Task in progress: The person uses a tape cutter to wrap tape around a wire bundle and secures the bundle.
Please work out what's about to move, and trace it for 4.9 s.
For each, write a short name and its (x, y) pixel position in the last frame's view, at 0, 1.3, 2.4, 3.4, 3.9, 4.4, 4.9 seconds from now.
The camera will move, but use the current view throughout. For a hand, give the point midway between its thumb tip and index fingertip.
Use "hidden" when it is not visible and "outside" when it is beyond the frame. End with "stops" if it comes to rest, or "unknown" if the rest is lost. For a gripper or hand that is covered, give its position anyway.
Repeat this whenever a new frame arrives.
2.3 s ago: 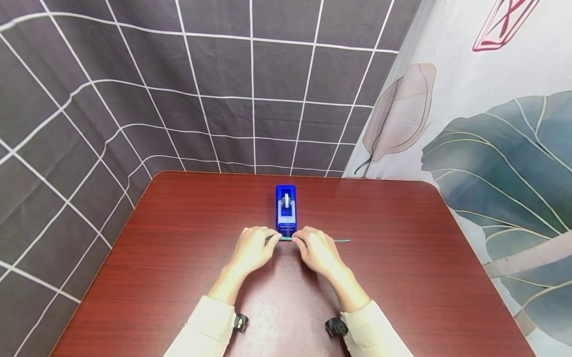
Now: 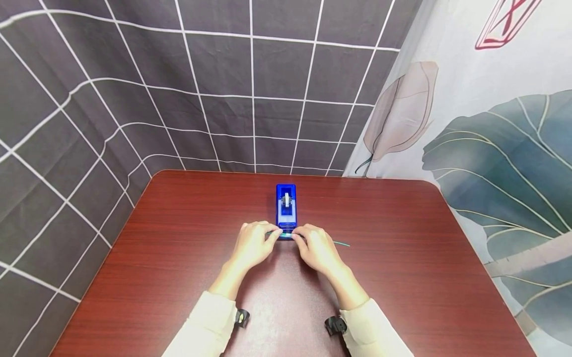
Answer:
left hand: (284, 232) (283, 232) (283, 234) (283, 234) (286, 221) (290, 220) (291, 220)

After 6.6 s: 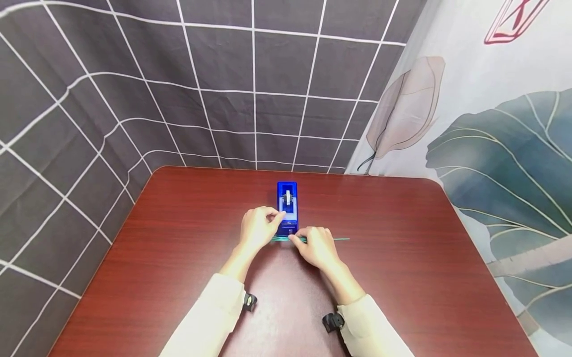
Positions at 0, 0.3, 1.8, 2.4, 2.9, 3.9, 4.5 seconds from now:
left hand: (286, 215) (290, 228) (290, 236) (290, 237) (290, 238) (287, 239) (280, 249)

